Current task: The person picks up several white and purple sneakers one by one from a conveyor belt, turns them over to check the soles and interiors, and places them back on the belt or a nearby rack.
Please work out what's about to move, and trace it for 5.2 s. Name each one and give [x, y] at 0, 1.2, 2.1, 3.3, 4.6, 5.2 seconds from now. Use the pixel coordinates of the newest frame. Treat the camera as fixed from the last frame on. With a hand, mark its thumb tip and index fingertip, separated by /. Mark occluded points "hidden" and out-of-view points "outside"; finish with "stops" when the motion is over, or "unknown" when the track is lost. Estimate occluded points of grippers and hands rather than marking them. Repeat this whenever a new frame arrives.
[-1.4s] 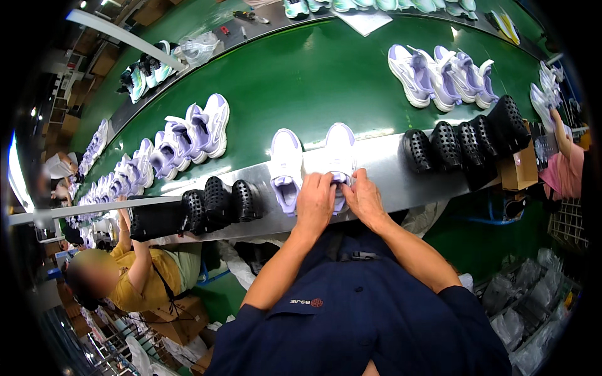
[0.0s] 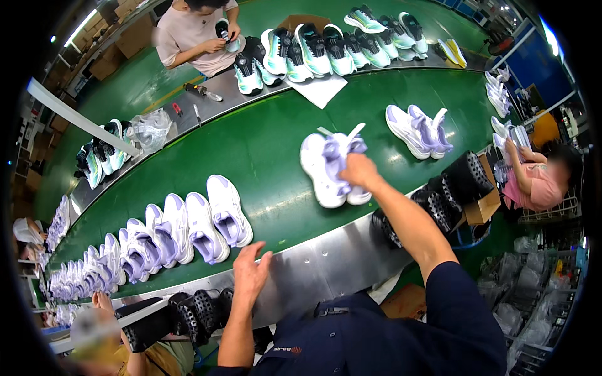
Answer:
white and purple sneaker: [323, 170] [306, 274] [301, 271] [301, 271] [301, 271] [300, 258]
white and purple sneaker: [352, 167] [325, 247] [336, 236] stops
black perforated shoe insert: hidden [453, 190] [345, 246] hidden hidden hidden
black perforated shoe insert: hidden hidden hidden hidden [318, 296] [321, 256]
left hand: [270, 256]/[259, 242] [307, 246]/[298, 245] [340, 236]/[334, 233] [270, 298]/[263, 292] [302, 270]/[301, 266] [311, 248]/[310, 243]
right hand: [343, 175]/[349, 168] [448, 207]/[460, 205] [342, 256]/[354, 255] [361, 270]/[374, 262] [333, 313]/[346, 286] [327, 267]/[335, 261]

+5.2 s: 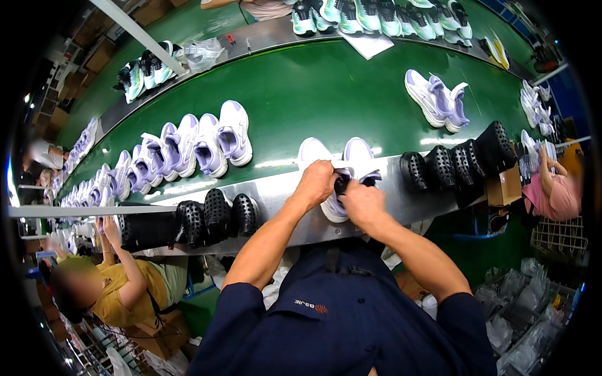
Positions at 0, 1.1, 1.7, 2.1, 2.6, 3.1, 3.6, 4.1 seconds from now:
white and purple sneaker: [321, 177] [317, 174] [302, 171] [250, 138] [239, 150] stops
white and purple sneaker: [361, 169] [361, 169] [331, 175] [277, 135] [265, 138] stops
white and purple sneaker: [425, 98] [425, 98] [425, 98] [417, 100] [385, 99] [323, 179] [322, 187] [320, 185]
white and purple sneaker: [449, 104] [449, 104] [449, 104] [442, 104] [409, 112] [359, 168] [353, 179] [354, 181]
black perforated shoe insert: [341, 184] [323, 185] hidden hidden hidden hidden hidden hidden
black perforated shoe insert: hidden hidden hidden hidden hidden hidden [470, 161] [446, 176]
left hand: [333, 175]/[334, 171] [319, 199]/[308, 174] [327, 222]/[326, 206] [267, 181]/[271, 160] [298, 180]/[294, 169] [321, 171]/[319, 160] [346, 178]/[339, 173] [352, 171]/[340, 173]
right hand: [345, 196]/[355, 193] [332, 185]/[343, 181] [343, 202]/[345, 190] [433, 118]/[442, 120] [399, 108]/[406, 110] [343, 195]/[351, 189] [472, 177]/[483, 179] [452, 205]/[461, 206]

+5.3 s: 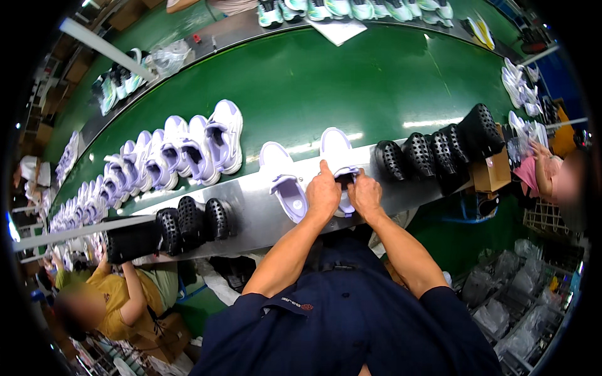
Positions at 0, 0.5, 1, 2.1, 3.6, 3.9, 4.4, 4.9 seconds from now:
white and purple sneaker: [283, 180] [299, 172] [296, 170] [296, 170] [303, 176] [305, 173] [303, 178] [303, 180]
white and purple sneaker: [340, 167] [332, 177] [315, 183] [320, 182] stops
black perforated shoe insert: hidden hidden [166, 228] [313, 221] [304, 185] hidden hidden hidden
left hand: [338, 186]/[325, 167] [300, 195]/[292, 184] [169, 244]/[158, 242] [296, 191]/[294, 185] [295, 195]/[292, 180] [297, 191]/[292, 177] [306, 194]/[306, 187] [301, 207]/[290, 187]
right hand: [350, 185]/[359, 175] [337, 193]/[354, 182] [317, 213]/[323, 212] [316, 241]/[341, 224] [312, 185]/[314, 163] [309, 192]/[299, 181] [323, 153]/[320, 157] [320, 165]/[312, 151]

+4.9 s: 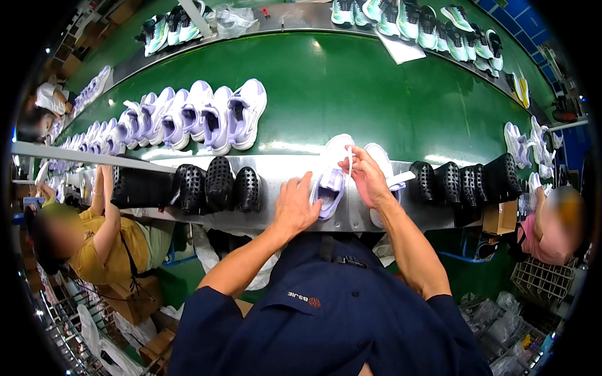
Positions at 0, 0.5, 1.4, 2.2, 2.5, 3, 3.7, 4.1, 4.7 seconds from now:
white and purple sneaker: [331, 175] [335, 184] [342, 206] [325, 172] [323, 170] stops
white and purple sneaker: [382, 179] [382, 179] [382, 179] [382, 179] [382, 179] [399, 189] [413, 186] [406, 184] [411, 194]
left hand: [321, 201]/[315, 178] [299, 202]/[303, 168] [302, 201]/[322, 174] [314, 191]/[312, 185] [335, 211]/[332, 204] [356, 196]/[353, 191] [374, 197]/[360, 201] [365, 200]/[354, 202] [357, 195]/[353, 202]
right hand: [352, 164]/[347, 149] [354, 204]/[355, 198] [335, 203]/[340, 199] [327, 198]/[330, 207] [397, 201]/[407, 200] [377, 202]/[376, 189] [356, 208]/[361, 209] [356, 205]/[358, 208] [374, 178]/[376, 188]

